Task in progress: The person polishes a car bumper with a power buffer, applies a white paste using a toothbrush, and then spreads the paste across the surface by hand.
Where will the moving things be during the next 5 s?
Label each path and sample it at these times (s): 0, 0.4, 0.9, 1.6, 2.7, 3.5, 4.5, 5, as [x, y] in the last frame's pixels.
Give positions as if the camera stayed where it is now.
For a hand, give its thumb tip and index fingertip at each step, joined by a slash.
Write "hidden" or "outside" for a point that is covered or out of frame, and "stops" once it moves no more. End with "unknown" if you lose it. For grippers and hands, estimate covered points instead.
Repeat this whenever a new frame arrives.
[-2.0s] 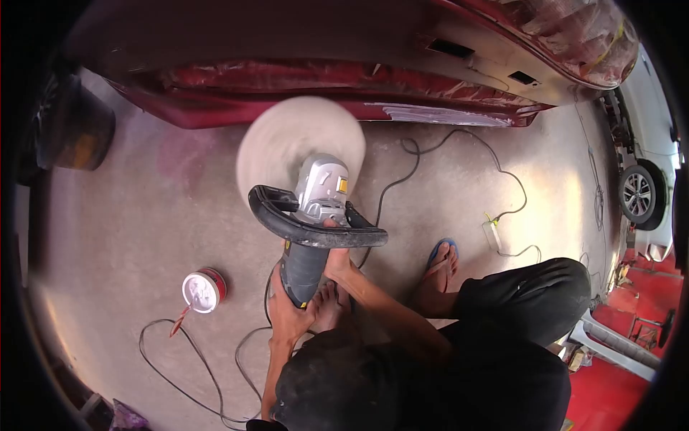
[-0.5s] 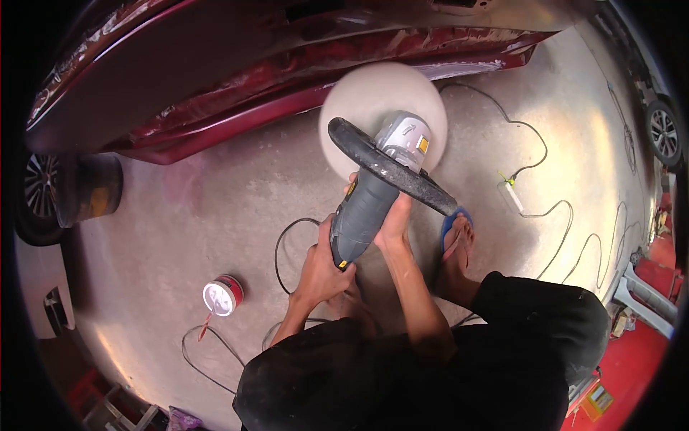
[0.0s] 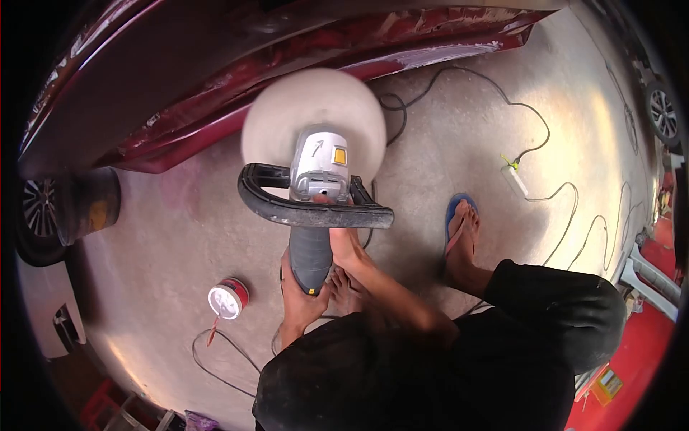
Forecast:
gray power buffer with round white pad: [318, 183] [381, 148] [318, 180] [274, 204] [344, 168] [294, 194] [315, 190] [336, 176]
left hand: [323, 281]/[295, 247] [350, 254]/[328, 206] [323, 277]/[294, 241] [304, 296]/[275, 269] [344, 263]/[312, 228] [325, 276]/[294, 252] [336, 279]/[303, 256] [341, 275]/[307, 240]
right hand: [320, 198]/[307, 198] [393, 159]/[353, 158] [323, 193]/[310, 197] [268, 224]/[267, 219] [349, 183]/[339, 179] [289, 214]/[287, 209] [314, 204]/[305, 203] [339, 186]/[317, 188]

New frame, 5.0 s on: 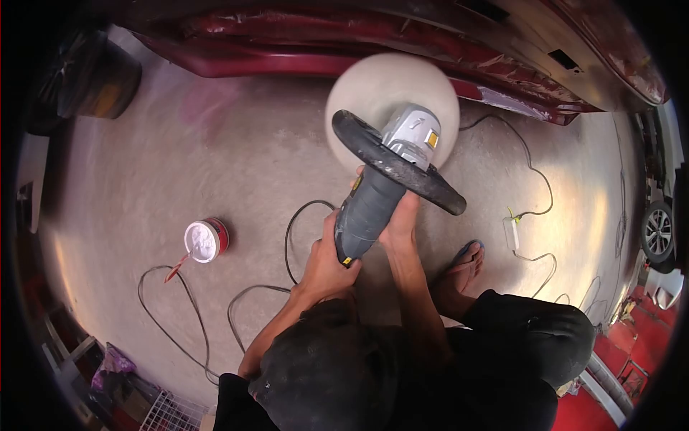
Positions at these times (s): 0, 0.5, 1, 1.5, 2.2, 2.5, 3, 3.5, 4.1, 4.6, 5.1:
gray power buffer with round white pad: [397, 157] [397, 157] [377, 157] [440, 154] [403, 156] [427, 156] [327, 159] [385, 157] [362, 147] [454, 158] [274, 146]
left hand: [355, 253]/[338, 205] [356, 251]/[338, 204] [349, 248]/[330, 203] [382, 233]/[375, 185] [360, 233]/[348, 187] [373, 230]/[365, 182] [330, 256]/[304, 222] [353, 253]/[332, 209] [350, 262]/[325, 222] [389, 255]/[386, 199] [298, 257]/[275, 228]
right hand: [401, 166]/[376, 160] [416, 167]/[374, 160] [381, 172]/[362, 167] [461, 167]/[418, 147] [399, 170]/[389, 161] [428, 164]/[408, 153] [324, 173]/[320, 172] [389, 167]/[361, 163] [368, 153]/[354, 149] [468, 163]/[434, 156] [270, 162]/[275, 153]

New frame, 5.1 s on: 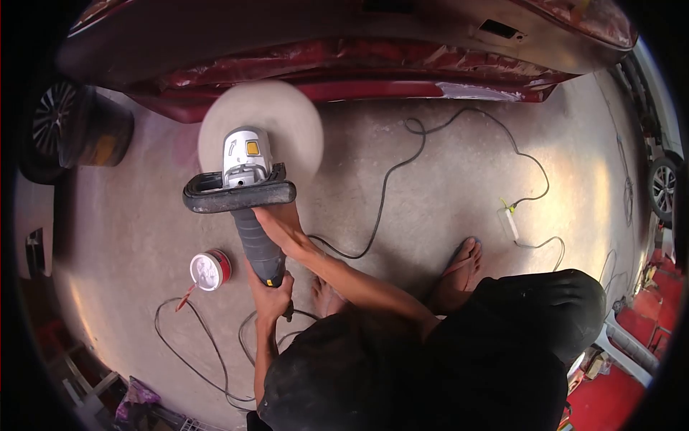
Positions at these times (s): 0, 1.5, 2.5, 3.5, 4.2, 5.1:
gray power buffer with round white pad: [249, 178] [332, 178] [364, 179] [367, 185] [341, 171] [357, 174]
left hand: [287, 276]/[264, 251] [318, 266]/[298, 227] [330, 257]/[314, 216] [337, 262]/[317, 222] [310, 249]/[289, 215] [333, 259]/[314, 218]
right hand: [243, 193]/[250, 183] [320, 188]/[308, 186] [369, 187]/[338, 181] [379, 193]/[341, 187] [361, 192]/[323, 181] [358, 182]/[339, 180]

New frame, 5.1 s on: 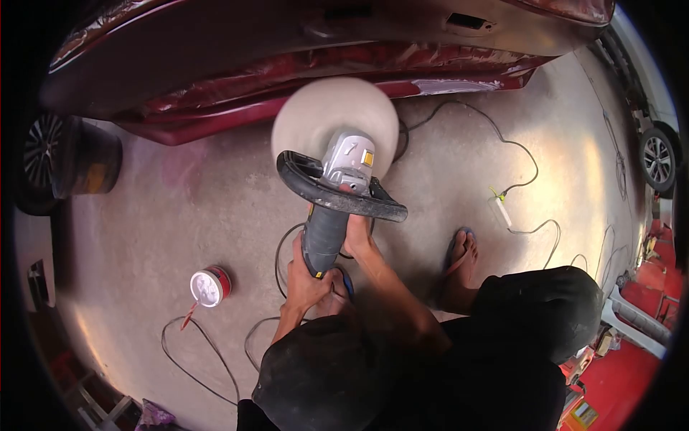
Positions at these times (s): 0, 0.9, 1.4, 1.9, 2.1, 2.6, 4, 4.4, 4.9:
gray power buffer with round white pad: [341, 180] [240, 196] [357, 176] [279, 197] [264, 196] [344, 178] [406, 168] [448, 157] [496, 145]
left hand: [327, 265]/[304, 227] [282, 276]/[265, 263] [354, 254]/[337, 219] [316, 284]/[291, 264] [310, 278]/[284, 264] [355, 264]/[331, 239] [408, 259]/[386, 228] [435, 242]/[422, 201] [471, 221]/[458, 178]
right hand: [344, 187]/[325, 187] [231, 214]/[248, 200] [349, 184]/[348, 184] [278, 207]/[290, 202] [281, 209]/[288, 195] [374, 187]/[385, 192] [412, 199]/[403, 180] [449, 182]/[441, 171] [509, 156]/[484, 146]

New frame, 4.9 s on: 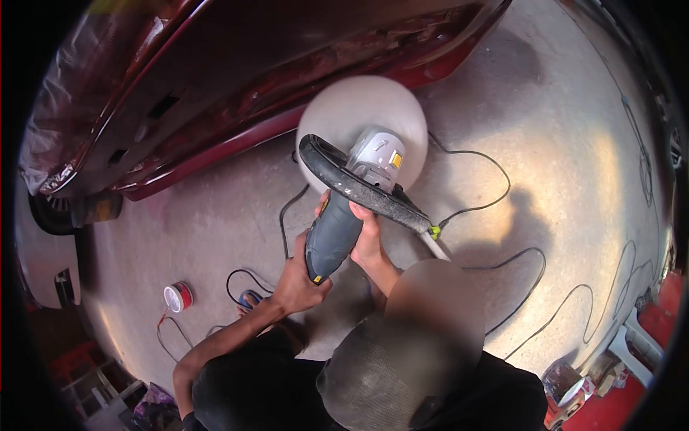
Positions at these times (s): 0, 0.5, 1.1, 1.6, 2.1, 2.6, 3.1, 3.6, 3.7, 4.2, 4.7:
gray power buffer with round white pad: [362, 180] [349, 186] [392, 170] [293, 209] [388, 167] [289, 212] [285, 206] [348, 171] [325, 181] [346, 180] [275, 204]
left hand: [326, 276]/[310, 227] [320, 281]/[301, 235] [344, 262]/[331, 211] [298, 295]/[279, 262] [345, 263]/[330, 212] [294, 307]/[275, 269] [297, 309]/[276, 275] [328, 283]/[312, 245] [320, 289]/[299, 253] [328, 289]/[311, 249] [298, 307]/[276, 276]
right hand: [354, 201]/[332, 188] [332, 216]/[320, 202] [394, 188]/[363, 173] [286, 239]/[293, 217] [384, 182]/[357, 172] [271, 247]/[272, 231] [270, 239]/[273, 222] [327, 201]/[324, 189] [306, 212]/[308, 199] [330, 206]/[326, 196] [261, 241]/[265, 226]

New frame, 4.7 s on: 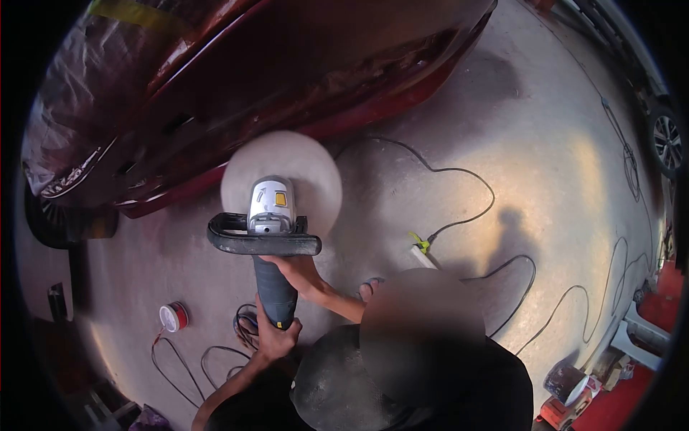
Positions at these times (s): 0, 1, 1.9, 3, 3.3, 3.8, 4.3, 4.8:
gray power buffer with round white pad: [272, 222] [238, 231] [311, 201] [245, 239] [282, 229] [340, 195] [220, 250] [296, 214]
left hand: [296, 321]/[273, 291] [271, 340]/[248, 309] [306, 325]/[290, 284] [263, 324]/[242, 295] [277, 314]/[257, 276] [311, 283]/[301, 239] [251, 321]/[233, 298] [287, 297]/[269, 259]
right hand: [260, 254]/[263, 241] [217, 265]/[222, 249] [293, 217]/[291, 213] [230, 276]/[229, 259] [267, 262]/[264, 248] [325, 211]/[317, 202] [215, 282]/[214, 271] [274, 242]/[270, 234]

